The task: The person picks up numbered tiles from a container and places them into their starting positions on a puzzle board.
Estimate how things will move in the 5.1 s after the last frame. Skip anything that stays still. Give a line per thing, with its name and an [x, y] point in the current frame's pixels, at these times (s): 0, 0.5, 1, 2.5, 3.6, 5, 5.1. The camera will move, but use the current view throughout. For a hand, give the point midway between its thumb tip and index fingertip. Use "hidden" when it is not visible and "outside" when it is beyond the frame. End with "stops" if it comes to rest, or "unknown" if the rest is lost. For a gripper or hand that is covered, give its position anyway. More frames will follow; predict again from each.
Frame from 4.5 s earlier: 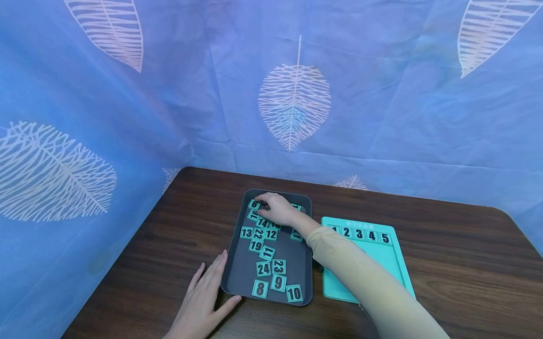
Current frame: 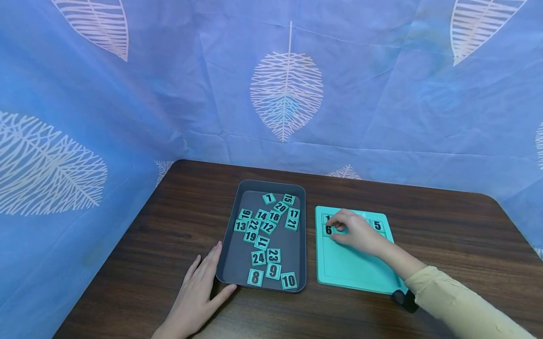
teal number 7 tile: [269, 199] [269, 199] [269, 199] [268, 200] [284, 196] [341, 230] [341, 230]
right hand: [335, 232] [334, 229] [312, 206] [273, 199] [289, 198] [348, 232] [348, 232]

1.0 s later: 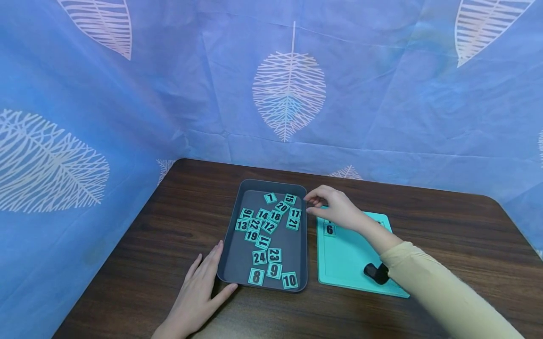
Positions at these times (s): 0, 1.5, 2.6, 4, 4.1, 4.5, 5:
teal number 7 tile: [271, 198] [270, 200] [286, 196] [342, 231] stops
right hand: [313, 206] [274, 199] [291, 198] [349, 233] stops

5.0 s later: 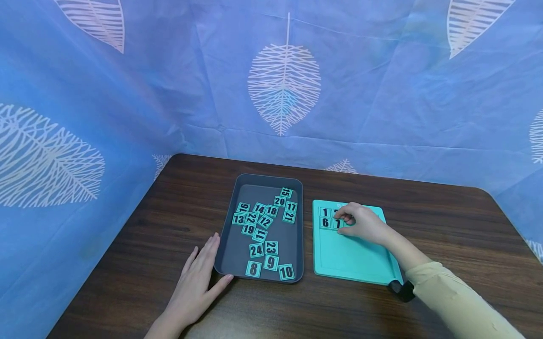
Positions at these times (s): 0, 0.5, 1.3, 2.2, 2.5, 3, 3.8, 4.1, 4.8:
teal number 8 tile: [254, 268] [254, 268] [254, 268] [252, 267] [252, 267] [266, 249] [343, 215] [352, 220] [351, 226]
right hand: [344, 226] [340, 223] [264, 259] [257, 269] [257, 270] [271, 250] [349, 218] [358, 221] [358, 227]

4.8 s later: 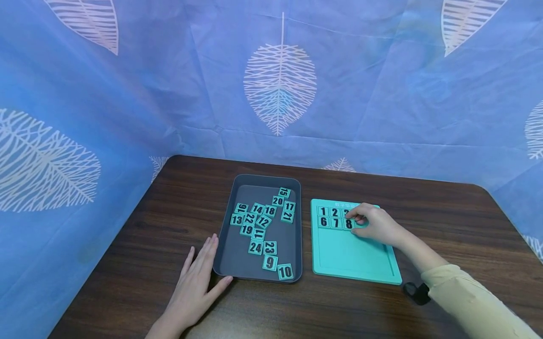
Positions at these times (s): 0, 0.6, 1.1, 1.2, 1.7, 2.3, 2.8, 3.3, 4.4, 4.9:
teal number 9 tile: [270, 263] [270, 263] [270, 263] [270, 263] [270, 263] [270, 263] [270, 263] [270, 260] [357, 222] [362, 224]
right hand: [356, 225] [355, 226] [350, 223] [344, 222] [289, 246] [272, 261] [271, 266] [273, 263] [361, 223] [365, 225]

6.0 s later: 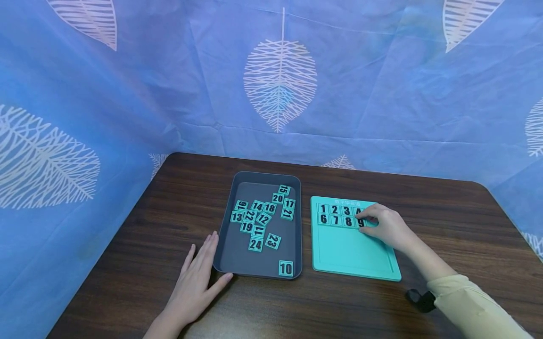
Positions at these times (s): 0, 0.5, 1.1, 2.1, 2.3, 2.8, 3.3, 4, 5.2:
teal number 10 tile: [286, 268] [286, 268] [285, 269] [276, 265] [276, 259] [334, 227] [376, 225] stops
right hand: [363, 224] [327, 226] [284, 264] [275, 269] [275, 262] [333, 230] [374, 224] [375, 224] [302, 220]

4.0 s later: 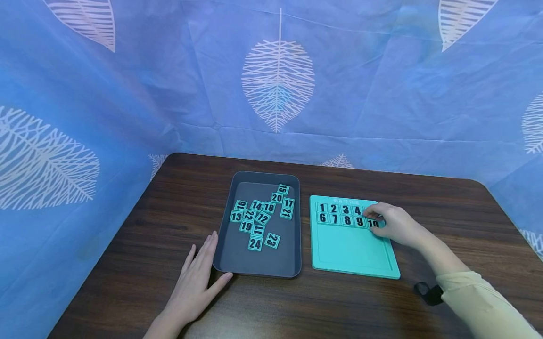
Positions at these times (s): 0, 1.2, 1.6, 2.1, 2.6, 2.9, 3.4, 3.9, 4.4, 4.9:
teal number 11 tile: [258, 230] [258, 230] [258, 230] [257, 233] [258, 239] [257, 238] [289, 212] [329, 216] [329, 229] [327, 229]
right hand: [373, 222] [300, 220] [265, 225] [262, 230] [264, 240] [265, 239] [295, 216] [336, 219] [337, 231] [335, 232]

